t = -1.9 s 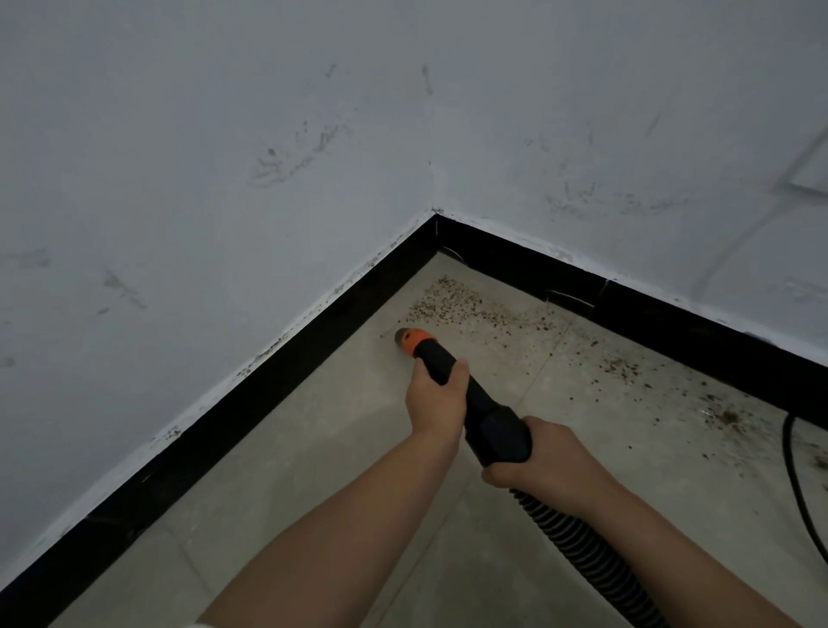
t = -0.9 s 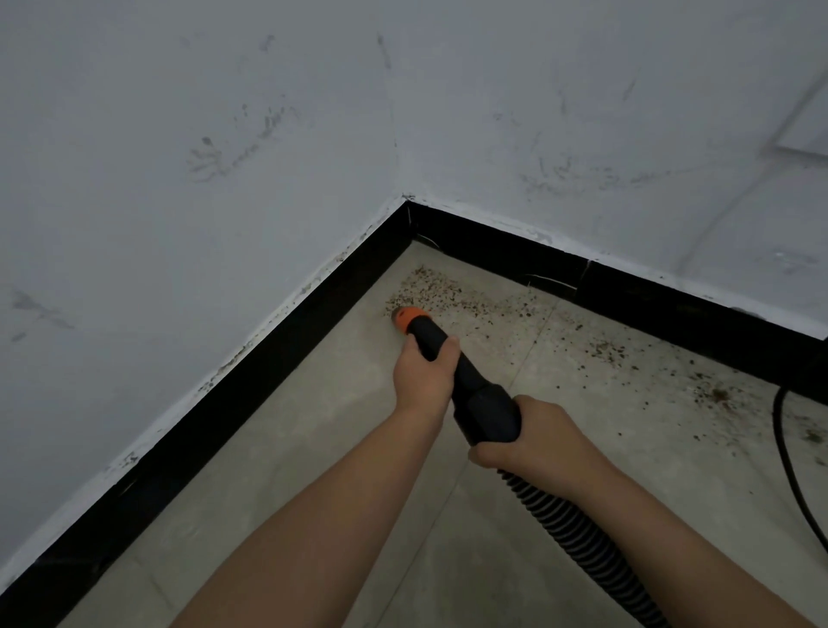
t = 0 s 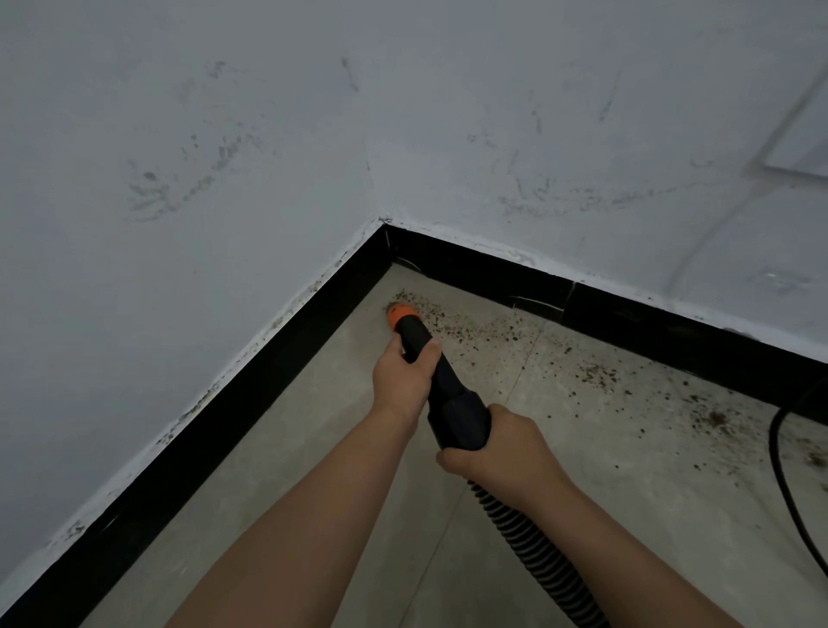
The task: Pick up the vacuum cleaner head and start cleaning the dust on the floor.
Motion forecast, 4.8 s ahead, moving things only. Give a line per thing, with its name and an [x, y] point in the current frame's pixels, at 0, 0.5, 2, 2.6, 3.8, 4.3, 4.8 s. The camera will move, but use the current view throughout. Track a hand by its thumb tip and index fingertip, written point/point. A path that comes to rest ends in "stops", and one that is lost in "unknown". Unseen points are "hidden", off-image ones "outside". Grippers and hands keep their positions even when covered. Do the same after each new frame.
black vacuum nozzle with orange tip and ribbed hose: [445, 387] [457, 345] [453, 468] [396, 432] [421, 545] [612, 527] [631, 515]
left hand: [436, 337]/[429, 331] [446, 299]/[433, 300] [430, 403]/[406, 386] [382, 383]/[356, 377] [393, 485]/[360, 464] [582, 459]/[538, 433] [604, 451]/[561, 431]
right hand: [433, 450]/[463, 432] [448, 400]/[472, 387] [450, 565]/[486, 537] [381, 497]/[413, 464] outside/[449, 591] outside/[657, 575] [660, 626]/[668, 551]

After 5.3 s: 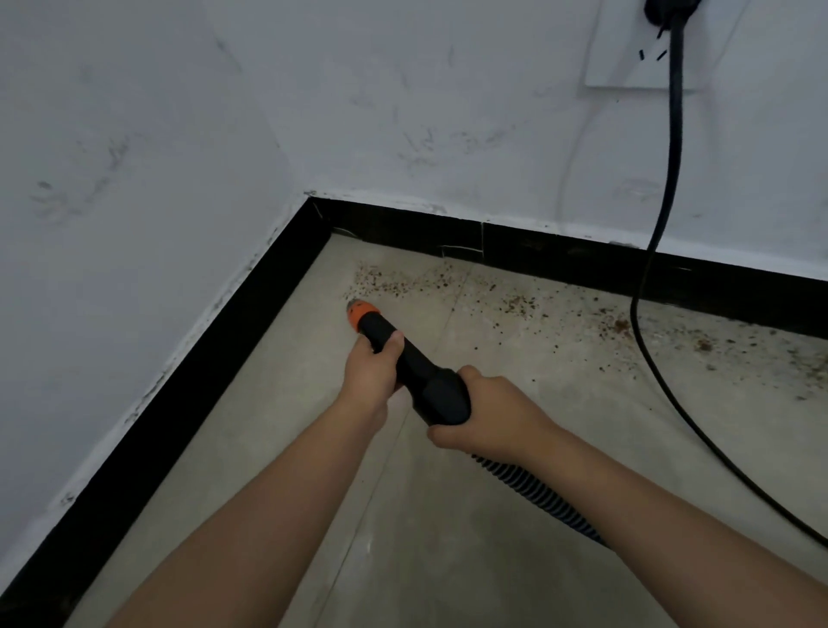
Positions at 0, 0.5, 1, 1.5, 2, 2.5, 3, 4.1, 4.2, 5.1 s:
black vacuum nozzle with orange tip and ribbed hose: [415, 369] [537, 409] [519, 434] [397, 442] [430, 365] [385, 357] [399, 307] [414, 314] [414, 315] [452, 343]
left hand: [399, 333]/[388, 330] [498, 366]/[443, 364] [469, 394]/[422, 406] [353, 406]/[320, 411] [405, 326]/[376, 323] [366, 321]/[348, 306] [381, 278]/[362, 273] [398, 280]/[379, 275] [399, 278]/[384, 273] [430, 306]/[417, 298]
right hand: [424, 428]/[446, 392] [571, 476]/[568, 433] [562, 504]/[549, 457] [416, 516]/[423, 467] [433, 426]/[456, 393] [382, 410]/[407, 381] [395, 354]/[418, 331] [408, 364]/[431, 343] [408, 361]/[431, 341] [448, 396]/[473, 369]

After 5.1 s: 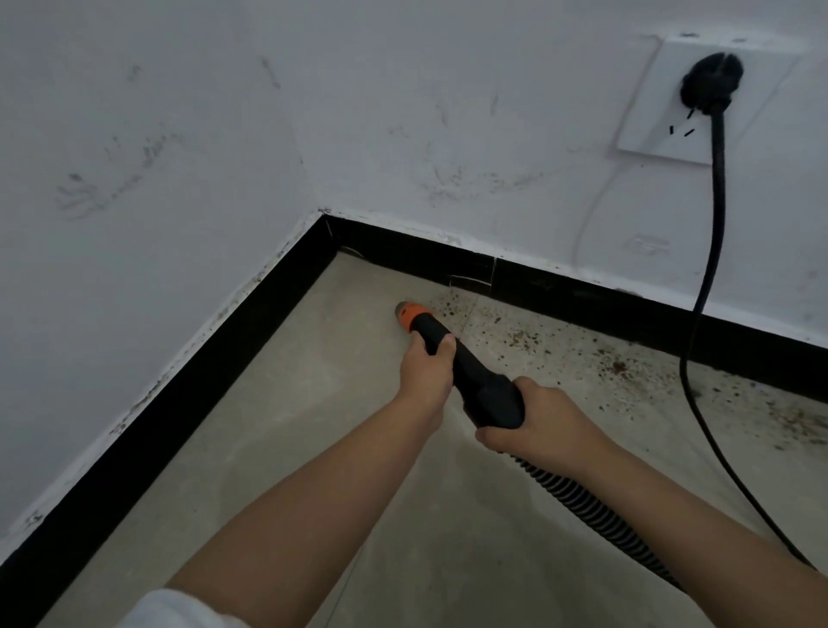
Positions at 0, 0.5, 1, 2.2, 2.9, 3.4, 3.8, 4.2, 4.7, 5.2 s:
black vacuum nozzle with orange tip and ribbed hose: [471, 374] [472, 352] [511, 387] [568, 366] [512, 346] [597, 369] [524, 342] [477, 357] [401, 356] [345, 406]
left hand: [449, 336]/[432, 327] [453, 317]/[436, 310] [484, 348]/[456, 339] [544, 326]/[517, 319] [494, 312]/[478, 305] [572, 330]/[542, 321] [504, 309]/[485, 309] [458, 329]/[436, 328] [385, 320]/[367, 323] [312, 374]/[284, 379]
right hand: [470, 428]/[494, 403] [472, 401]/[494, 378] [514, 447]/[538, 419] [571, 422]/[594, 399] [513, 397]/[538, 378] [602, 429]/[629, 409] [532, 392]/[550, 369] [494, 410]/[506, 381] [407, 399]/[419, 377] [358, 457]/[368, 430]

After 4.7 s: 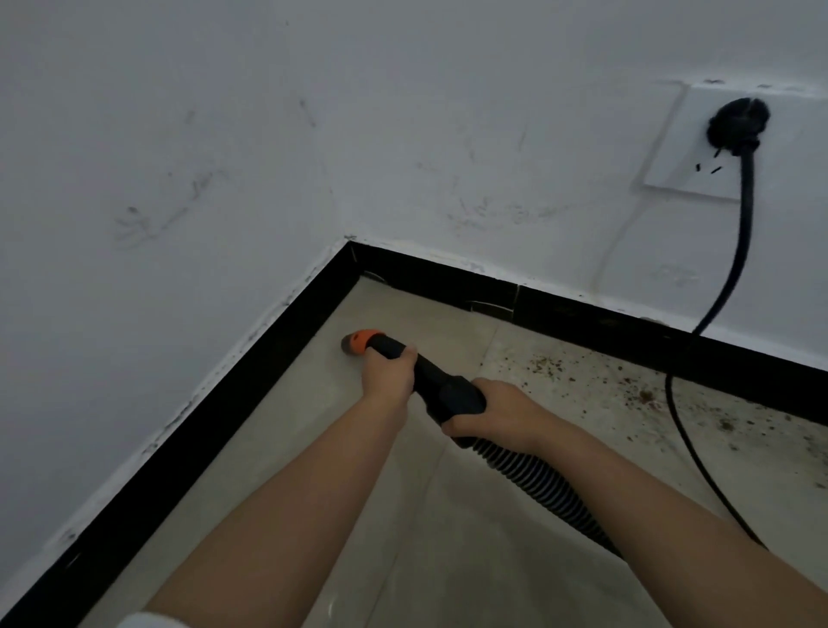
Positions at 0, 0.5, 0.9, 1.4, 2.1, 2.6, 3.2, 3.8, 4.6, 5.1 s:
black vacuum nozzle with orange tip and ribbed hose: [428, 381] [374, 430] [326, 504] [326, 498] [393, 372] [277, 587] outside [450, 614] outside [570, 512]
left hand: [413, 345]/[394, 347] [341, 398]/[312, 401] [284, 477]/[242, 488] [296, 469]/[271, 470] [379, 345]/[344, 348] [252, 555]/[212, 560] outside [413, 558]/[385, 566] outside [529, 468]/[540, 493]
right hand: [436, 425]/[447, 402] [388, 483]/[398, 456] [353, 562]/[358, 526] [352, 577]/[372, 528] [398, 417]/[409, 401] outside/[314, 615] outside outside outside [649, 603]/[624, 535]

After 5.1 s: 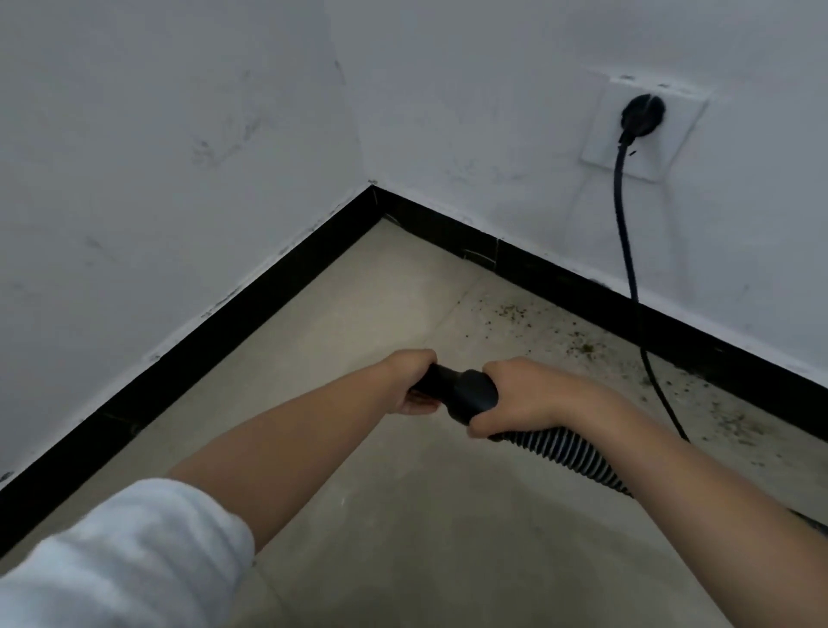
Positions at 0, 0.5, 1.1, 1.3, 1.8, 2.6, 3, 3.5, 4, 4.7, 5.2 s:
black vacuum nozzle with orange tip and ribbed hose: [446, 385] [503, 333] [496, 344] [493, 351] [480, 386] [489, 393] [494, 355] [543, 401] [515, 366] [570, 377] [507, 340]
left hand: [436, 360]/[438, 375] [486, 299]/[469, 301] [488, 299]/[467, 296] [485, 307]/[465, 300] [492, 346]/[471, 328] [506, 350]/[479, 321] [504, 320]/[489, 306] [557, 352]/[546, 335] [528, 328]/[509, 301] [588, 350]/[569, 328] [517, 315]/[501, 291]
right hand: [463, 430]/[473, 401] [495, 376]/[521, 358] [475, 381]/[504, 363] [468, 388]/[502, 373] [452, 432]/[491, 422] [460, 432]/[495, 430] [468, 395]/[501, 391] [506, 435]/[545, 442] [485, 399]/[519, 400] [538, 409]/[575, 412] [482, 374]/[515, 370]

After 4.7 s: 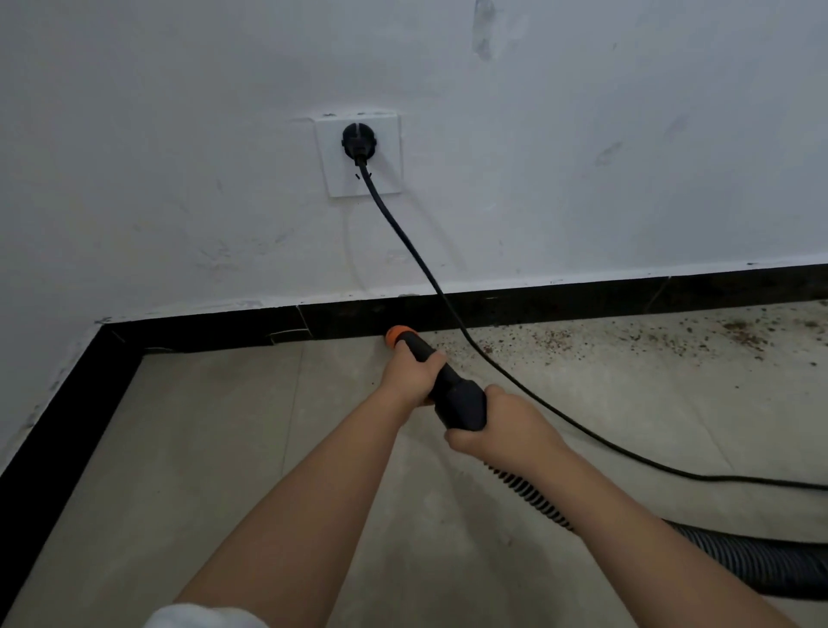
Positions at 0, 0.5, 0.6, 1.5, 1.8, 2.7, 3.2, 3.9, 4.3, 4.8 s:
black vacuum nozzle with orange tip and ribbed hose: [445, 382] [372, 389] [356, 399] [230, 434] [227, 427] [259, 502] [468, 487] [447, 481] [504, 471] [505, 475]
left hand: [442, 349]/[413, 343] [365, 360]/[334, 348] [346, 372]/[310, 364] [219, 405]/[196, 399] [215, 394]/[177, 389] [239, 473]/[197, 481] [452, 442]/[393, 436] [440, 438]/[384, 407] [490, 430]/[449, 407] [498, 431]/[445, 397]
right hand: [443, 430]/[471, 409] [372, 437]/[399, 411] [359, 450]/[385, 422] [218, 490]/[254, 456] [217, 478]/[248, 451] [268, 574]/[292, 523] [478, 566]/[507, 520] [449, 546]/[481, 512] [510, 545]/[545, 513] [509, 546]/[544, 517]

